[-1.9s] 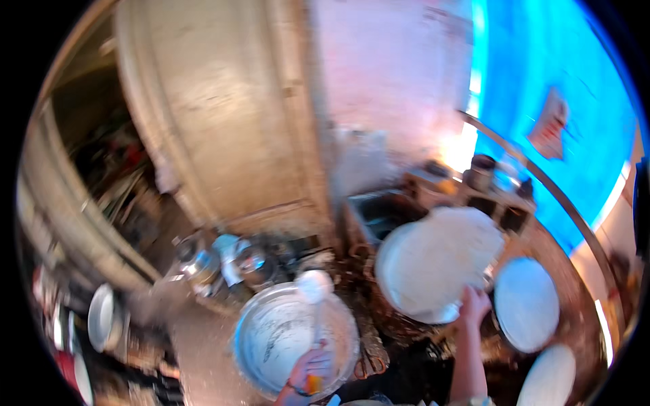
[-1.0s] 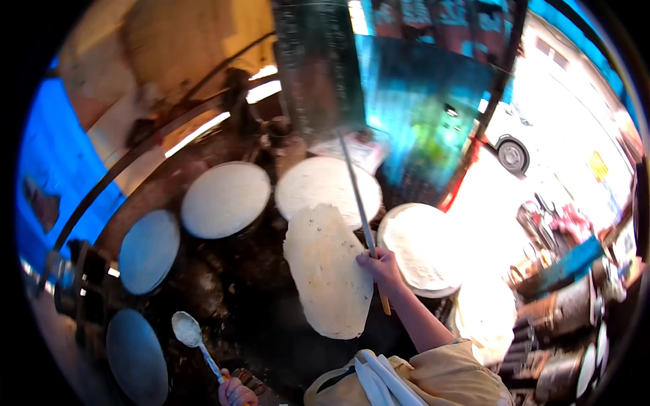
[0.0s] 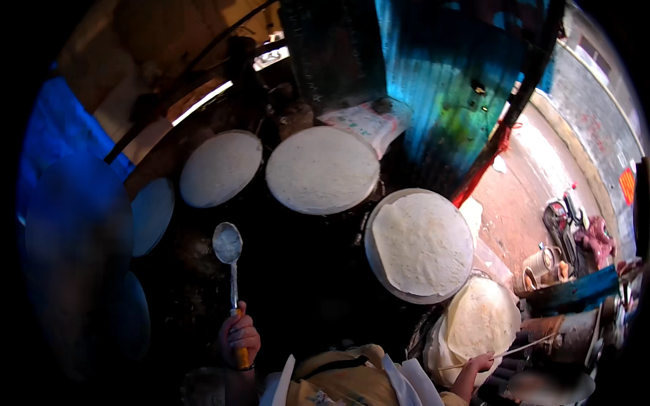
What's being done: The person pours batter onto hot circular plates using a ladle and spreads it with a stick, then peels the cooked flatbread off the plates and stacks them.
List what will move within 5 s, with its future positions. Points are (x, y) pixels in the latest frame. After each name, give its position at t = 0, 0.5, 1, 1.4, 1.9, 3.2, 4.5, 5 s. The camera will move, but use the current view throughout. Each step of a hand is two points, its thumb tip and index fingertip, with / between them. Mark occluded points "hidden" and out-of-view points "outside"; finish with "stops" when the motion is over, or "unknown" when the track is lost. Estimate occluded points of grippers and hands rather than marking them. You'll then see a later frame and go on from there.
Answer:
metal ladle with orange handle: (234, 284) (211, 405) (262, 382) (225, 397) outside (122, 311) (129, 345) (139, 335)
long flat spreading stick: (503, 353) (267, 272) (234, 355) (226, 381) outside (138, 298) stops
left hand: (234, 315)/(240, 303) (224, 401)/outside (278, 385)/(276, 384) (241, 395)/(237, 392) outside (136, 316)/(130, 311) (146, 349)/(144, 350) (160, 341)/(154, 338)
right hand: (493, 352)/(489, 353) (292, 297)/(291, 290) (249, 355)/(247, 351) (236, 374)/(237, 371) (216, 397)/(212, 399) (157, 306)/(155, 302) (144, 285)/(146, 284) (140, 299)/(140, 297)

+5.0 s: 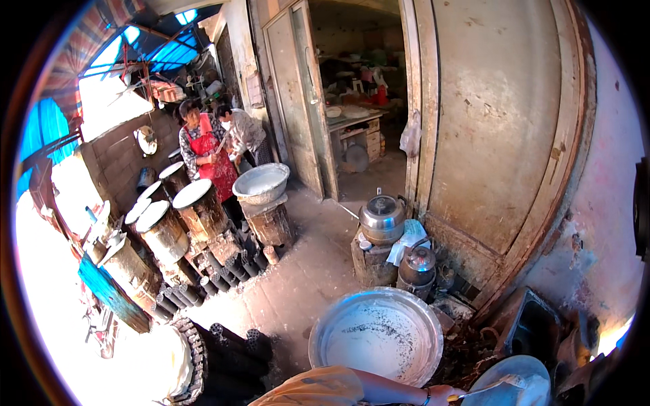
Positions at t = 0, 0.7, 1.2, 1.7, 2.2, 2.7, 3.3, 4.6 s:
metal ladle with orange handle: (487, 388) (446, 356) (453, 348) (463, 357) (464, 360) (458, 367) (419, 365) (418, 376)
left hand: (455, 400)/(467, 396) (421, 386)/(434, 378) (421, 383)/(431, 373) (427, 390)/(437, 380) (425, 395)/(438, 386) (422, 403)/(440, 390) (388, 391)/(407, 385) (390, 394)/(399, 392)

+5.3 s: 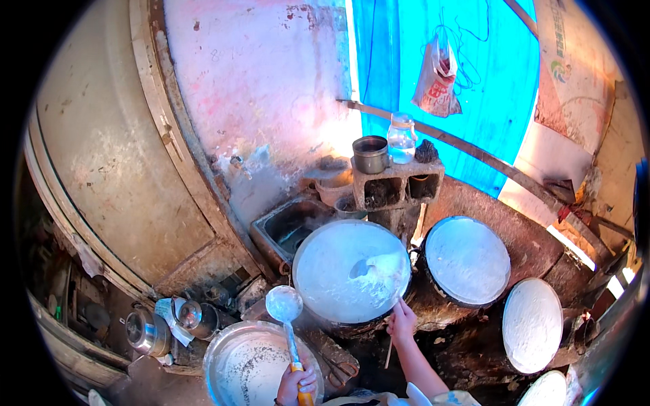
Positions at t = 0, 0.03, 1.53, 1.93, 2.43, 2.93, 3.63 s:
metal ladle with orange handle: (291, 343) (291, 343) (302, 307) (274, 327) (253, 363) (255, 379) (242, 379)
long flat spreading stick: (397, 310) (398, 307) (356, 290) (351, 306) (342, 318) (310, 324) (368, 323)
left hand: (305, 367)/(305, 372) (306, 368)/(306, 372) (322, 332)/(322, 330) (276, 344)/(283, 337) (264, 382)/(267, 375) (287, 401)/(284, 389) (254, 394)/(255, 388)
right hand: (391, 307)/(388, 304) (392, 311)/(389, 306) (370, 324)/(362, 315) (380, 322)/(372, 312) (352, 330)/(351, 327) (360, 363)/(358, 356) (378, 341)/(375, 341)

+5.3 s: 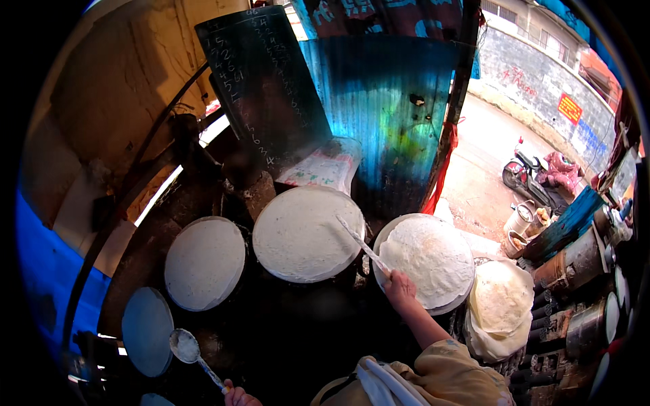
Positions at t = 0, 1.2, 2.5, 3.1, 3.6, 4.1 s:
metal ladle with orange handle: (208, 370) (304, 273) outside outside outside outside
long flat spreading stick: (373, 256) (475, 283) outside outside outside (286, 397)
thin round cooked flatbread: (428, 261) (502, 296) hidden hidden hidden (496, 292)
left hand: (228, 389)/(229, 399) (303, 297)/(312, 289) outside outside outside outside
right hand: (388, 282)/(391, 282) (481, 307)/(481, 309) outside/(317, 404) outside outside (321, 402)/(310, 397)

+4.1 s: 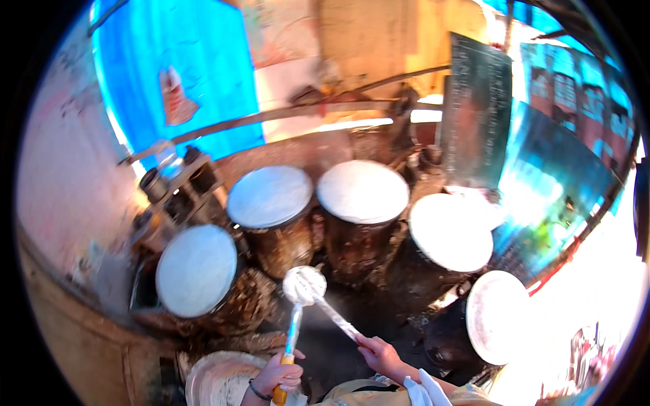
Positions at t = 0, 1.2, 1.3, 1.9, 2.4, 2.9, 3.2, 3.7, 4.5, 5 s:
metal ladle with orange handle: (294, 327) (521, 323) (520, 316) (502, 288) (478, 296) (484, 284) (449, 271) (472, 267) (468, 283) (461, 296)
long flat spreading stick: (343, 325) (507, 354) (501, 345) (507, 331) (515, 327) (503, 324) (496, 325) (507, 335) (497, 343) (501, 349)
left hand: (301, 370)/(304, 359) (498, 330)/(508, 324) (498, 328)/(508, 323) (481, 307)/(488, 298) (458, 319)/(459, 315) (467, 324)/(470, 317) (445, 308)/(443, 315) (458, 302)/(460, 312) (461, 325)/(466, 311) (455, 332)/(458, 321)
right hand: (362, 352)/(360, 340) (490, 363)/(492, 361) (491, 358)/(494, 356) (501, 341)/(500, 340) (512, 342)/(509, 342) (508, 346)/(506, 344) (504, 348)/(502, 347) (516, 351)/(514, 349) (514, 357)/(512, 354) (515, 371)/(514, 368)

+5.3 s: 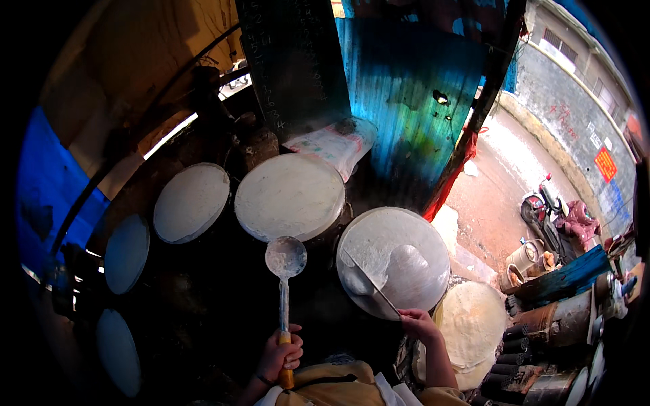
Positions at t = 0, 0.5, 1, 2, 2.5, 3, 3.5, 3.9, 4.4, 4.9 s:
metal ladle with orange handle: (284, 303) (246, 346) (257, 339) (297, 320) (300, 317) (313, 318) (305, 318) (365, 277) (365, 297) (347, 265)
long flat spreading stick: (382, 294) (377, 314) (394, 311) (402, 316) (421, 303) (407, 304) (409, 298) (403, 309) (397, 309) (414, 275)
left hand: (299, 347)/(300, 329) (267, 384)/(266, 367) (273, 380)/(275, 362) (302, 359)/(307, 343) (303, 353)/(310, 340) (311, 356)/(319, 342) (308, 357)/(315, 342) (356, 324)/(363, 306) (378, 330)/(373, 322) (357, 298)/(365, 296)
right hand: (401, 317)/(395, 311) (363, 331)/(360, 329) (380, 337)/(382, 341) (414, 345)/(416, 339) (416, 306)/(421, 301) (407, 306)/(407, 301) (413, 310)/(409, 311) (418, 335)/(413, 335) (393, 324)/(388, 324) (410, 303)/(405, 301)

